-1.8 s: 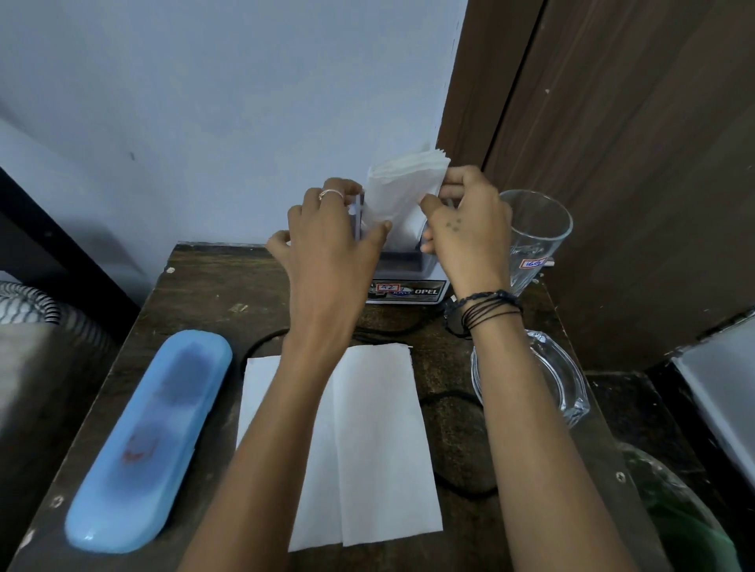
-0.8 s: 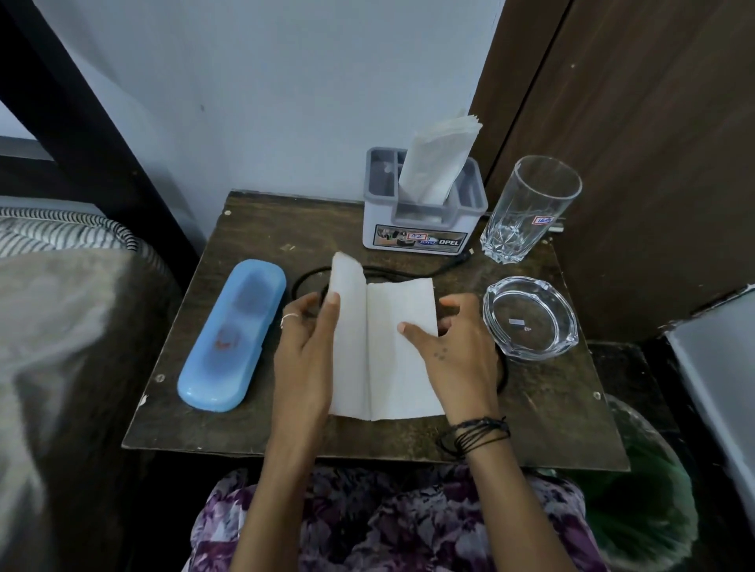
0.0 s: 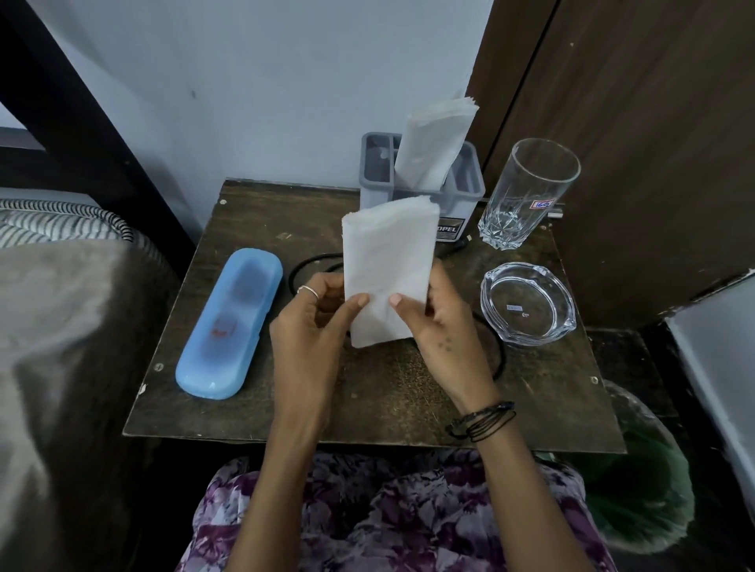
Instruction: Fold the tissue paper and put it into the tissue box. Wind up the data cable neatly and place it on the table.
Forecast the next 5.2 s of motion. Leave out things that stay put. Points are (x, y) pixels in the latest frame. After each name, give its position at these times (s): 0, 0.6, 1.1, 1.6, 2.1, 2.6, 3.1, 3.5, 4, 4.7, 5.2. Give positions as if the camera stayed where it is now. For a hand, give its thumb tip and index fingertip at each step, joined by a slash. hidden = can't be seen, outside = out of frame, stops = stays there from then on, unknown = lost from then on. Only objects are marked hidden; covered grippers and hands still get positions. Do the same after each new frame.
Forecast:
white tissue paper: (388, 270) (386, 266) (445, 115) (434, 135) (423, 156) (430, 158) stops
left hand: (365, 293)/(368, 283) (362, 321)/(363, 299) (406, 179)/(398, 167) (399, 186)/(386, 185) (405, 173)/(391, 169) (403, 174)/(389, 181) (406, 174)/(391, 165) (403, 169)/(391, 171) (404, 184)/(391, 184) (413, 173)/(400, 163) (408, 222)/(411, 218)
right hand: (389, 295)/(390, 259) (399, 307)/(396, 290) (458, 165)/(456, 163) (446, 180)/(439, 163) (440, 168)/(446, 173) (440, 196)/(462, 138) (446, 170)/(451, 153) (445, 178)/(456, 155) (442, 159)/(446, 168) (444, 158)/(450, 156) (458, 196)/(451, 185)

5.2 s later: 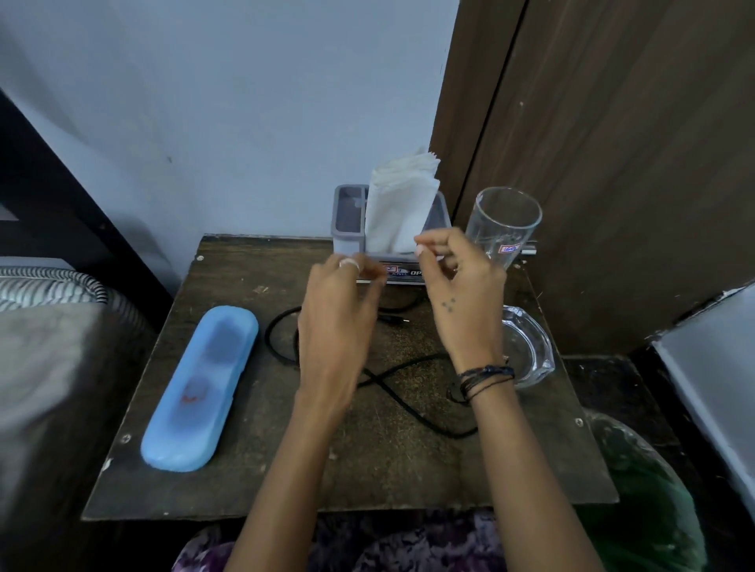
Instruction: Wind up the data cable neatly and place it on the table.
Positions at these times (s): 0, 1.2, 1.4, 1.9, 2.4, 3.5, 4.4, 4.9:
black data cable: (377, 375) (349, 354) (354, 361) (343, 351) (359, 343) (342, 339) (343, 340) (351, 336)
left hand: (379, 274)/(383, 269) (345, 311)/(365, 311) (369, 324)/(387, 322) (323, 282)/(327, 260) (327, 312)/(336, 306) (337, 295)/(331, 318) (331, 304)/(315, 353) (332, 283)/(319, 343)
right hand: (425, 247)/(419, 237) (362, 308)/(357, 322) (392, 288)/(360, 278) (319, 333)/(314, 349) (340, 322)/(347, 321) (361, 312)/(349, 302) (364, 307)/(358, 297) (343, 322)/(339, 291)

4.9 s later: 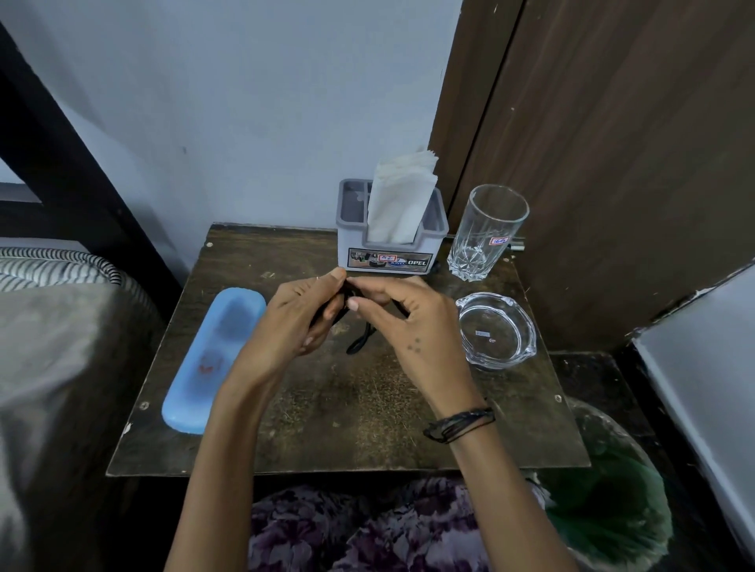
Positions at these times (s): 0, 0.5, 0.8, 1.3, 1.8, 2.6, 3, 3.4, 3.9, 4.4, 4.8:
black data cable: (356, 313) (372, 291) (354, 291) (376, 293) (358, 289) (375, 304) (365, 295) (344, 282) (342, 302) (349, 310) (335, 313)
left hand: (340, 264)/(329, 315) (353, 248)/(342, 309) (317, 247)/(315, 295) (311, 257)/(313, 302) (319, 251)/(318, 294) (335, 275)/(321, 321) (301, 269)/(292, 312) (285, 263)/(277, 304) (318, 274)/(301, 317) (327, 280)/(306, 324) (297, 266)/(290, 305)
right hand: (350, 298)/(346, 271) (371, 299)/(390, 302) (403, 334)/(396, 332) (439, 299)/(429, 291) (450, 290)/(441, 287) (415, 285)/(409, 285) (446, 275)/(437, 276) (464, 274)/(454, 252) (384, 298)/(379, 276) (365, 308)/(363, 288) (363, 311)/(386, 321)

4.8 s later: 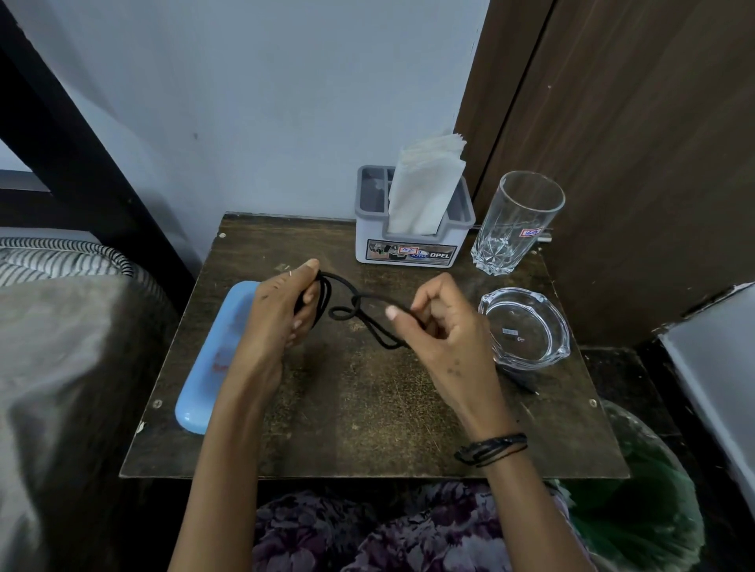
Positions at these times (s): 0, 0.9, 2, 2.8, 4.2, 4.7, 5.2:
black data cable: (355, 310) (340, 298) (355, 298) (363, 289) (360, 292) (345, 280) (339, 279)
left hand: (315, 259)/(307, 302) (276, 249)/(281, 284) (296, 234)/(303, 276) (314, 241)/(315, 281) (330, 239)/(325, 286) (289, 229)/(288, 272) (302, 224)/(334, 208)
right hand: (386, 309)/(411, 320) (484, 291)/(461, 293) (446, 304)/(407, 338) (459, 283)/(430, 307) (361, 316)/(352, 295) (417, 293)/(413, 311) (383, 319)/(378, 352)

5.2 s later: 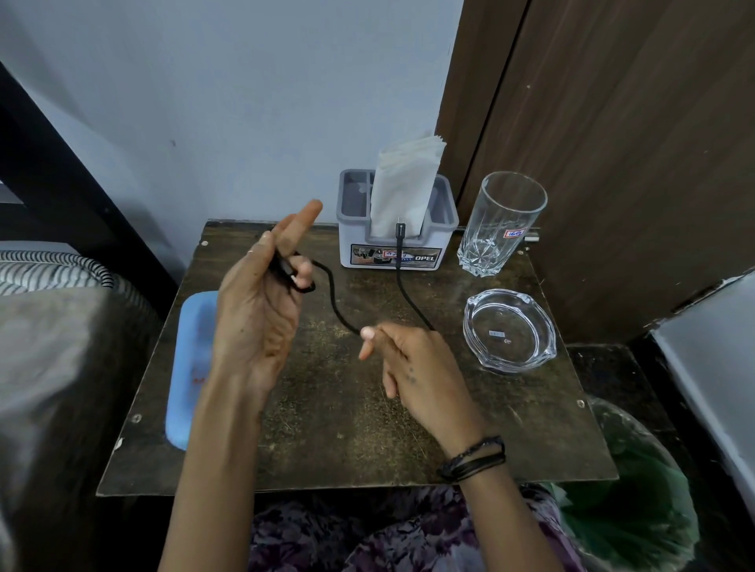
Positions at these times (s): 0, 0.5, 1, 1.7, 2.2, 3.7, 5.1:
black data cable: (319, 287) (363, 296) (357, 282) (374, 306) (323, 276) (391, 325) (371, 312)
left hand: (278, 232)/(310, 215) (369, 284)/(388, 294) (361, 251)/(398, 227) (387, 283)/(395, 319) (343, 271)/(344, 233) (370, 315)/(394, 294) (361, 300)/(357, 314)
right hand: (365, 326)/(361, 359) (381, 325)/(381, 320) (385, 303)/(355, 292) (409, 280)/(396, 263) (352, 336)/(336, 312) (407, 293)/(394, 294) (377, 316)/(382, 313)

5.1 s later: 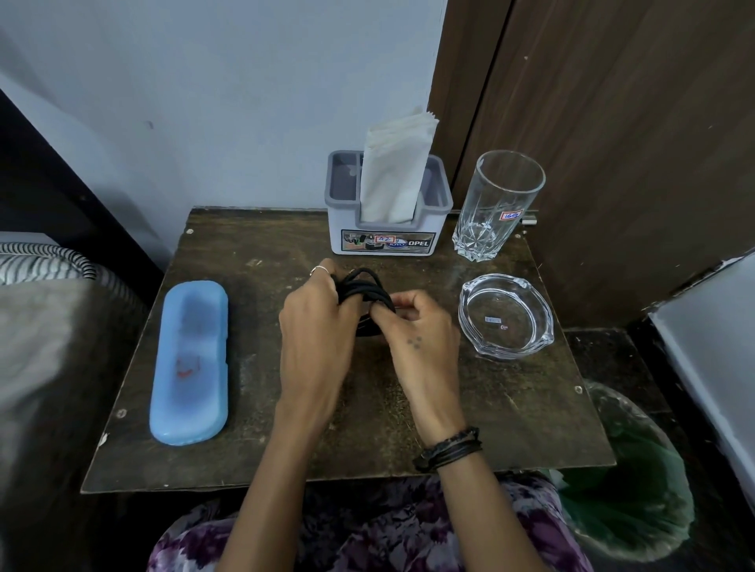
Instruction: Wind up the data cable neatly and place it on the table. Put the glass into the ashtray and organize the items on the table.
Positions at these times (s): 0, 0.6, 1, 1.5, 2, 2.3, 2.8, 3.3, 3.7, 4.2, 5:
black data cable: (362, 300) (356, 304) (352, 311) (356, 309) (378, 306) (391, 284) (403, 278) (268, 272) (266, 278) stops
clear drinking glass: (495, 206) (495, 206) (495, 206) (495, 206) (495, 206) (495, 206) (495, 206) (495, 206) (495, 206) (495, 206) (540, 181)
left hand: (351, 287)/(346, 302) (335, 289)/(336, 296) (355, 295)/(357, 308) (356, 294)/(370, 293) (373, 304)/(383, 300) (379, 288)/(360, 266) (365, 269)/(362, 268) (229, 250)/(240, 243) (251, 277)/(241, 251) (469, 261)/(452, 221) (565, 200)/(537, 122)
right hand: (368, 303)/(374, 301) (361, 314)/(361, 317) (369, 299)/(357, 311) (374, 308)/(357, 285) (409, 272)/(396, 273) (429, 265)/(418, 263) (446, 262)/(436, 258) (303, 251)/(308, 253) (301, 258)/(305, 242) (502, 237)/(508, 229) (512, 211)/(550, 156)

